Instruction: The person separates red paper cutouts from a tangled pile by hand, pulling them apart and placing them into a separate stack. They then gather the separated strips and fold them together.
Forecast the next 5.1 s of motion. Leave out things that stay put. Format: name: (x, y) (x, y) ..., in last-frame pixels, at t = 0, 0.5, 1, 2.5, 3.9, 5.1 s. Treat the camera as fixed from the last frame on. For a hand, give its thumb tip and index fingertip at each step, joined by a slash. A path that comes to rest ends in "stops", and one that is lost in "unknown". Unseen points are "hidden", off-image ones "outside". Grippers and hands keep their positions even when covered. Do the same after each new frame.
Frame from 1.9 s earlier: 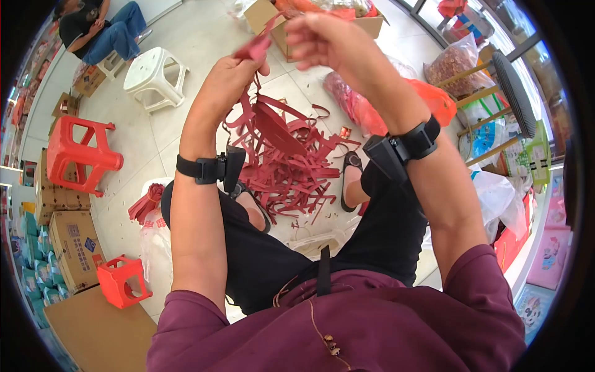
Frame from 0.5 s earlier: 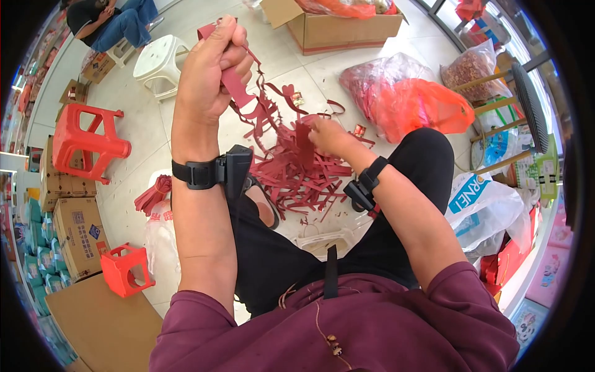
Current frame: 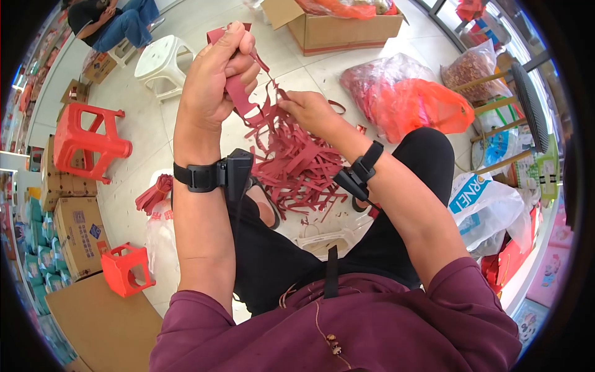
ragged red die-cut paper sheet: (236, 86) (237, 89) (226, 91) (283, 89) (249, 116) (259, 107)
left hand: (234, 24)/(244, 48) (231, 29)/(244, 50) (216, 28)/(227, 53) (306, 98)/(300, 101) (257, 69)/(255, 89) (252, 61)/(259, 77)
right hand: (282, 107)/(281, 109) (266, 103)/(275, 115) (307, 116)/(308, 119) (314, 72)/(297, 80) (315, 118)/(318, 114) (271, 121)/(270, 120)

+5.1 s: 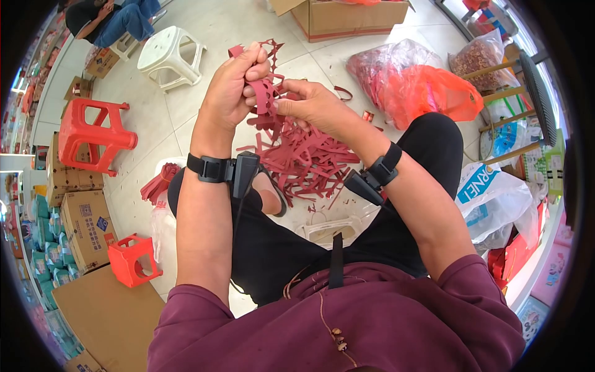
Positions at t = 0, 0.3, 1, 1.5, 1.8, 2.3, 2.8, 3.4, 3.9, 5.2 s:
ragged red die-cut paper sheet: (261, 89) (241, 81) (224, 69) (232, 73) (252, 77) (248, 73) (241, 73) (345, 87) (524, 157) hidden
tangled pile of red paper strips: (307, 158) (307, 158) (307, 158) (307, 158) (307, 158) (307, 158) (307, 158) (307, 158) (307, 158) (312, 143)
left hand: (253, 43)/(260, 59) (228, 38)/(236, 48) (189, 38)/(202, 48) (213, 38)/(220, 44) (237, 36)/(245, 45) (230, 40)/(237, 46) (224, 40)/(230, 52) (354, 66)/(366, 81) (287, 81)/(292, 87) (326, 159)/(331, 135)
right hand: (274, 103)/(273, 103) (292, 99)/(294, 104) (362, 80)/(361, 85) (294, 85)/(288, 84) (268, 99)/(269, 97) (285, 102)/(287, 113) (329, 116)/(333, 121) (341, 77)/(335, 79) (542, 150)/(540, 144) (346, 66)/(346, 62)

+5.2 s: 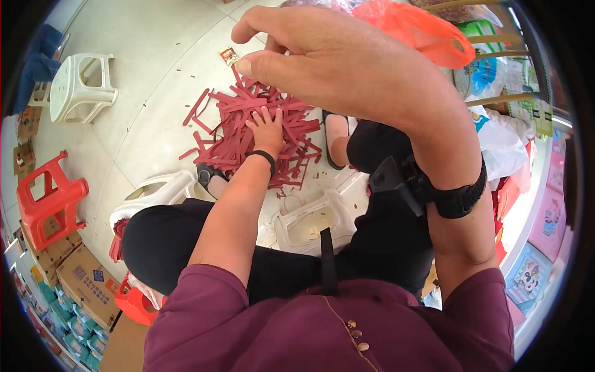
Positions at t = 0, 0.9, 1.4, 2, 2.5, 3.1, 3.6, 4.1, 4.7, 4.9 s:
tangled pile of red paper strips: (258, 128) (264, 131) (255, 129) (241, 117) (240, 119) (246, 121) (243, 122) (245, 114) (257, 85) (252, 81)
left hand: (280, 141)/(278, 110) (225, 126)/(214, 118) (287, 155)/(283, 147) (264, 136)/(261, 137) (242, 127)/(242, 127) (233, 119)/(227, 121) (262, 171)/(260, 164) (293, 151)/(294, 150) (286, 111)/(281, 104) (315, 89)/(315, 78)
right hand: (260, 64)/(263, 44) (281, 55)/(280, 42) (290, 59)/(300, 52) (277, 73)/(286, 66) (267, 76)/(278, 66) (271, 75)/(286, 69) (282, 76)/(289, 68) (292, 78)/(298, 69) (349, 3)/(351, 6) outside/(356, 6)

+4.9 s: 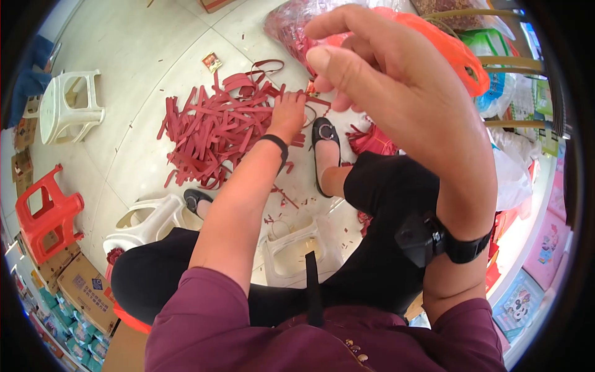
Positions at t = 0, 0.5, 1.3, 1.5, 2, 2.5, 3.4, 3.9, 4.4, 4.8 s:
tangled pile of red paper strips: (221, 127) (218, 125) (222, 129) (221, 138) (212, 135) (204, 141) (208, 142) (208, 142) (208, 142) (204, 149)
left hand: (304, 112)/(304, 101) (259, 133)/(258, 131) (231, 102)/(234, 97) (201, 131)/(201, 116) (294, 141)/(294, 110) (256, 135)/(251, 131) (249, 196)/(249, 194) (293, 136)/(291, 129) (291, 140)/(289, 137) (274, 152)/(270, 147)
right hand: (344, 47)/(325, 64) (341, 64)/(334, 46) (316, 76)/(314, 54) (315, 82)/(316, 65) (276, 95)/(282, 68) (267, 107)/(278, 83) (221, 153)/(247, 132) (270, 105)/(273, 95) (303, 90)/(308, 79) (259, 118)/(270, 96)

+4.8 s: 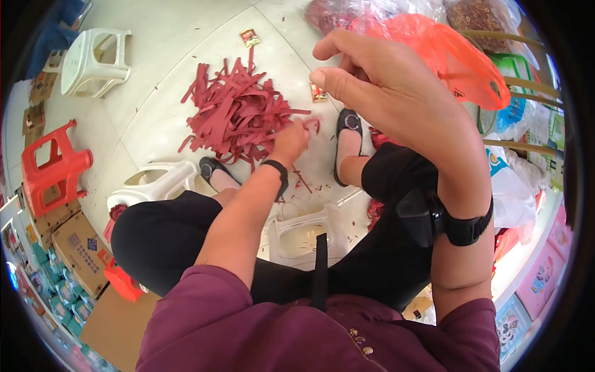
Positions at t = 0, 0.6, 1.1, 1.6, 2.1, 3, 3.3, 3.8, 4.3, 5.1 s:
tangled pile of red paper strips: (237, 112) (238, 118) (212, 168) stops
loose handful of red paper strips: hidden hidden (111, 115) (75, 171) (68, 143) (115, 103) (117, 112) (95, 134) (98, 120) (97, 111)
aligned stack of red paper strips: hidden hidden hidden hidden (212, 37) (152, 55) (161, 54) (183, 82) (169, 112) (168, 124)
left hand: (300, 131)/(295, 127) (231, 123)/(220, 120) (120, 97)/(138, 107) (74, 150)/(99, 160) (72, 124)/(89, 129) (135, 93)/(161, 101) (136, 94)/(157, 122) (89, 98)/(98, 103) (108, 99)/(120, 110) (114, 96)/(126, 93)
right hand: (323, 72)/(330, 59) (233, 105)/(243, 81) (179, 94)/(193, 93) (165, 53)/outside (204, 13)/(187, 21) (126, 53)/(143, 84) (146, 42)/(151, 70) (152, 75)/(160, 77) (147, 96)/(150, 109) (147, 94)/(146, 114)

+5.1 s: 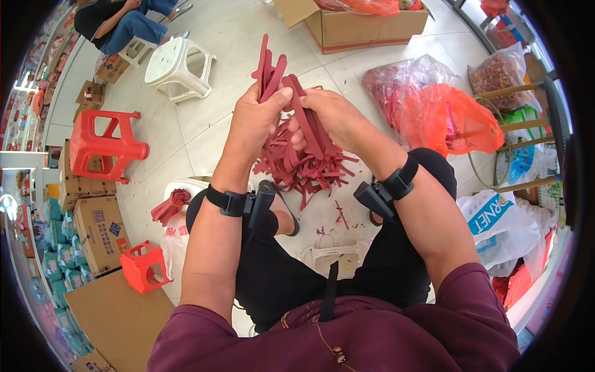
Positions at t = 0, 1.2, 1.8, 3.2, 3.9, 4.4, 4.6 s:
loose handful of red paper strips: (267, 90) (230, 101) (278, 95) (282, 98) (288, 103) (281, 99) (277, 95)
aligned stack of red paper strips: (306, 116) (286, 125) (331, 94) (330, 96) (318, 100) (344, 94) (339, 100)
left hand: (289, 87)/(286, 90) (213, 75)/(227, 79) (282, 83)/(297, 100) (295, 89)/(299, 94) (307, 98)/(305, 104) (280, 84)/(296, 99) (279, 83)/(294, 95)
right hand: (304, 96)/(291, 108) (277, 128)/(278, 138) (309, 82)/(306, 90) (311, 78)/(302, 94) (307, 85)/(297, 105) (325, 70)/(323, 82) (318, 73)/(325, 92)

